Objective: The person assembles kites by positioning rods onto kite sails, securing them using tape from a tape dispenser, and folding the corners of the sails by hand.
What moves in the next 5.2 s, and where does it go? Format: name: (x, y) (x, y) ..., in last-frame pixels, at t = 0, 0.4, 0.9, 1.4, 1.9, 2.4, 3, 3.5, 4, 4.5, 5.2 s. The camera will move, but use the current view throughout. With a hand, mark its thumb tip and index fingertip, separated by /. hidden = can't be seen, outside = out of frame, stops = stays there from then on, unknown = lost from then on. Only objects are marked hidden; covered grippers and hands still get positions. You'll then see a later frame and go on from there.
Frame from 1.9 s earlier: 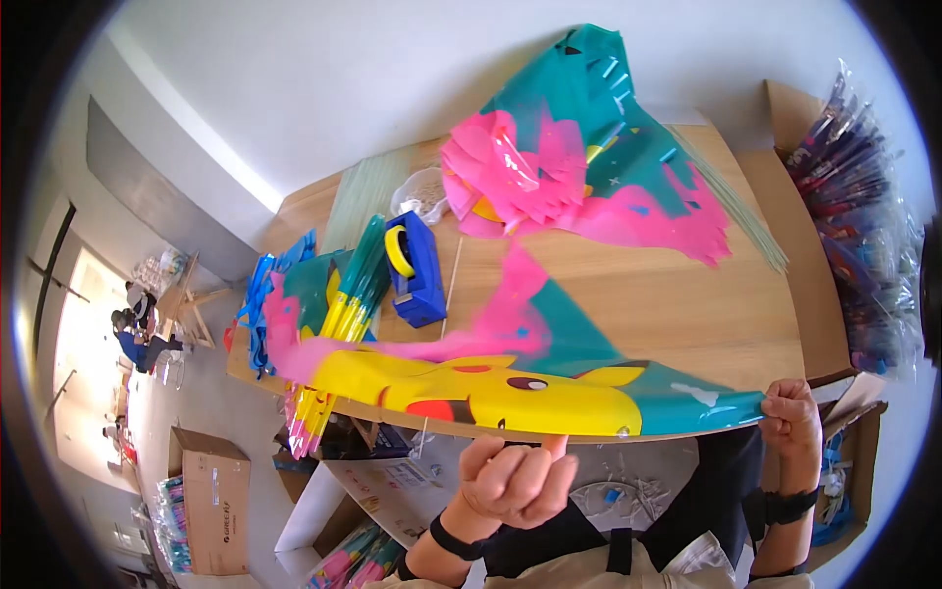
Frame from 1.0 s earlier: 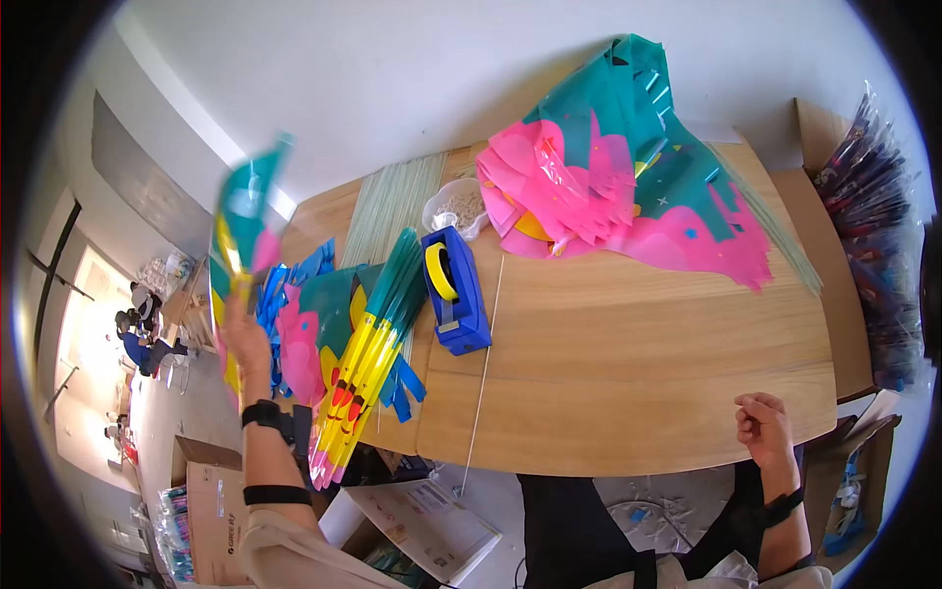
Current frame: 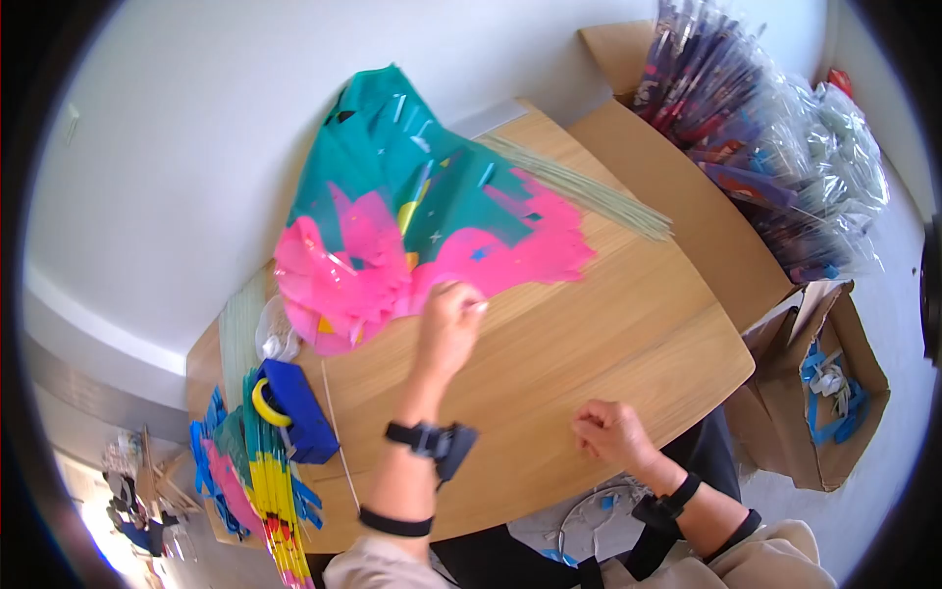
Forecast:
teal and pink Pikachu kite sail: hidden (448, 229) (447, 227) (449, 229) (452, 291) (537, 424) (527, 424) (519, 436) (545, 414) (531, 427) (531, 427)
left hand: (481, 303)/(476, 297) (563, 255)/(554, 255) (544, 234)/(544, 244) (507, 224)/(504, 223) (584, 383)/(585, 371) (570, 498)/(557, 470) (472, 372)/(450, 365) (425, 290)/(416, 286) (673, 373)/(686, 333) (667, 367)/(678, 318) (581, 437)/(587, 385)
right hand: (577, 418)/(578, 426) (577, 427)/(582, 426) (577, 428)/(581, 427) (582, 399)/(579, 407) (606, 322)/(582, 322) (650, 505)/(662, 482) (617, 482)/(617, 476) (638, 511)/(640, 507) (633, 457)/(645, 418) (634, 484)/(650, 408) (573, 516)/(561, 454)

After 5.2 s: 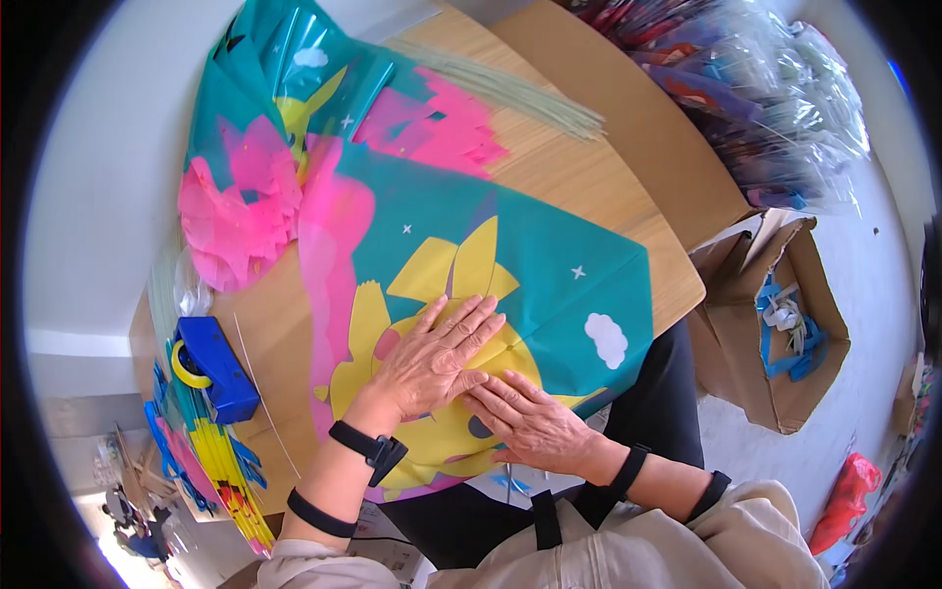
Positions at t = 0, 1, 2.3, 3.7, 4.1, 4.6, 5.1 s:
thin pale kite rod: hidden hidden hidden (495, 90) (425, 248) (505, 363) (507, 359)
left hand: (495, 374)/(499, 310) (367, 392)/(351, 335) (420, 452)/(388, 409) (414, 455)/(382, 413) (463, 438)/(442, 407) (418, 434)/(420, 426) (428, 411)/(429, 403)
right hand: (498, 462)/(474, 393) (458, 503)/(404, 449) (583, 233)/(594, 175) (513, 124)/(531, 136) (515, 400)/(518, 402) (524, 410)/(529, 406) (542, 350)/(533, 337)

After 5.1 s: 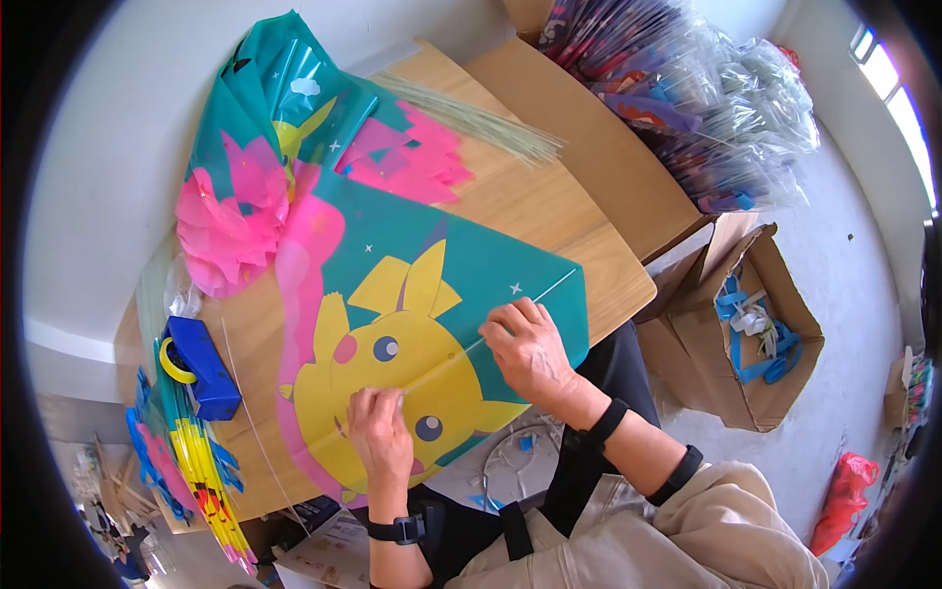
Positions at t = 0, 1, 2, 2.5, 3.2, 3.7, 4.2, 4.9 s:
thin pale kite rod: (468, 349) (434, 360) (446, 352) (455, 348) (458, 347) (447, 352) (426, 363) (326, 449)
left hand: (397, 400)/(397, 391) (401, 390)/(402, 382) (441, 359)/(441, 354) (441, 358)/(442, 354) (443, 358)/(441, 354) (441, 358)/(440, 353) (437, 361)/(435, 355) (284, 494)/(285, 496)
right hand: (499, 341)/(490, 327) (470, 349)/(465, 344) (496, 325)/(496, 320) (498, 328)/(499, 321) (502, 325)/(501, 319) (499, 322)/(497, 316) (493, 323)/(493, 318) (373, 421)/(379, 421)

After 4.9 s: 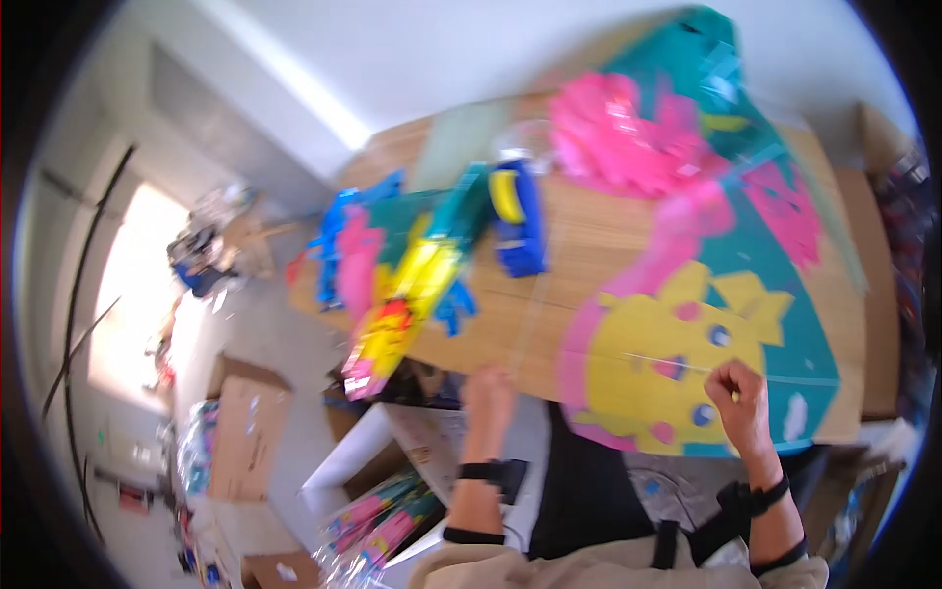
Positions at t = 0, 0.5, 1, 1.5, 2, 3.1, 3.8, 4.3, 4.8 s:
long thin white kite rod: (523, 346) (572, 372) (546, 402) (538, 398) (539, 394) (547, 416) (556, 298) stops
strip of clear tape: hidden hidden hidden (508, 240) (503, 236) (508, 390) (506, 391) (504, 388) (499, 395)
left hand: (508, 374)/(504, 375) (559, 411)/(555, 415) (460, 276)/(461, 273) (504, 231)/(495, 222) (500, 230)/(493, 229) (490, 544)/(493, 527) (487, 538)/(494, 525) (493, 536)/(500, 524) (495, 540)/(501, 528)
right hand: (712, 382)/(719, 385) (557, 378)/(560, 394) (535, 450)/(536, 454) (534, 458)/(537, 462) (543, 448)/(548, 456) (541, 428)/(546, 436) (533, 246)/(534, 252) (516, 241)/(522, 244) (517, 256)/(522, 262)

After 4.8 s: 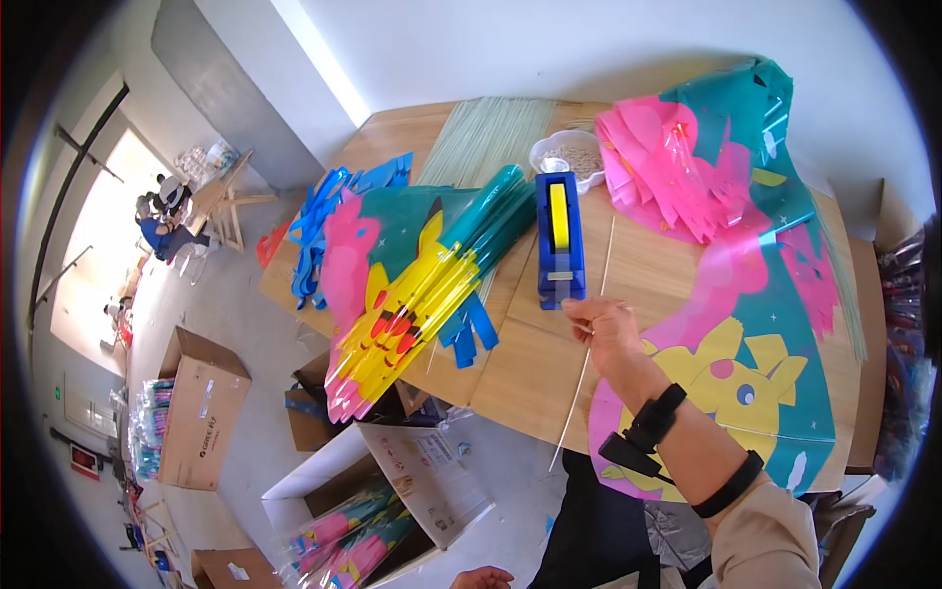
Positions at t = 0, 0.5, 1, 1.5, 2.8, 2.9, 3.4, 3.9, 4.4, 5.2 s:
strip of clear tape: (533, 449) (530, 442) (532, 449) (669, 471) (781, 432) (779, 431) (776, 432) (771, 431) (759, 431) (759, 431)
left hand: outside/(513, 578) (503, 587)/(508, 575) outside/(491, 576) (498, 568)/(506, 547) (641, 415)/(647, 392) (640, 409)/(647, 387) (639, 407)/(644, 386) (646, 406)/(648, 386) stops
right hand: (574, 293)/(579, 301) (566, 279)/(569, 284) (567, 303)/(572, 304) (795, 322)/(796, 323) (841, 443)/(841, 446) stops

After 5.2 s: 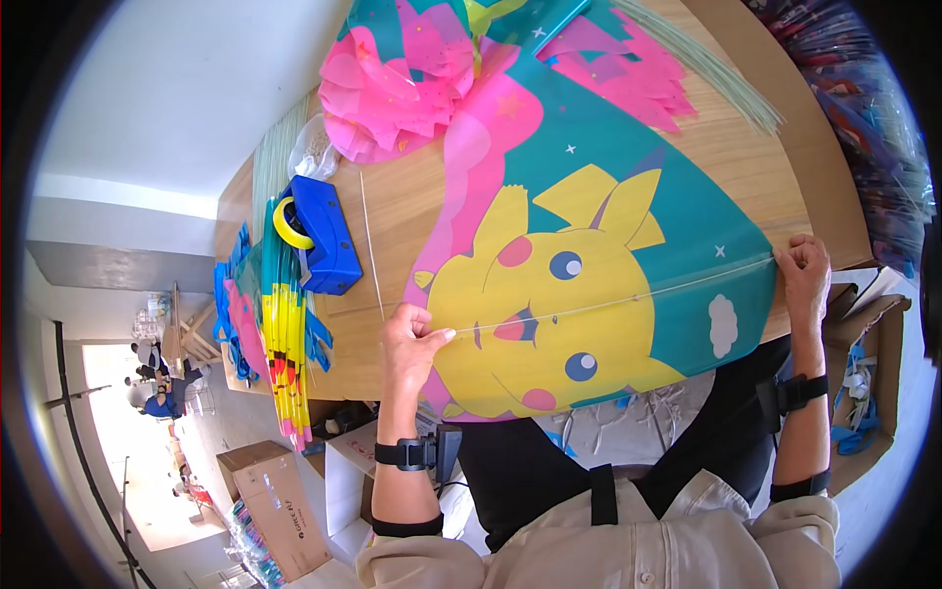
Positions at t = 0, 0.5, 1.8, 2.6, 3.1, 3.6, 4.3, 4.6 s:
teal and pink Pikachu kite sail: (571, 286) (571, 286) (571, 286) (571, 286) (583, 283) (592, 278) (576, 280) (558, 293)
strip of clear tape: (615, 300) (616, 301) (617, 301) (636, 297) (788, 254) (795, 251) (780, 252) hidden
left hand: (446, 328)/(431, 315) (451, 325)/(433, 312) (431, 342)/(411, 331) (730, 338)/(720, 266) (789, 247)/(794, 235) (791, 248)/(800, 239) (780, 244)/(777, 236) (770, 244)/(765, 243)
right hand: (781, 250)/(791, 263) (782, 248)/(791, 262) (780, 249)/(790, 260) (782, 252)/(790, 259) (784, 260)/(787, 256) (793, 255)/(798, 255) (781, 256)/(767, 268) (785, 243)/(778, 252)

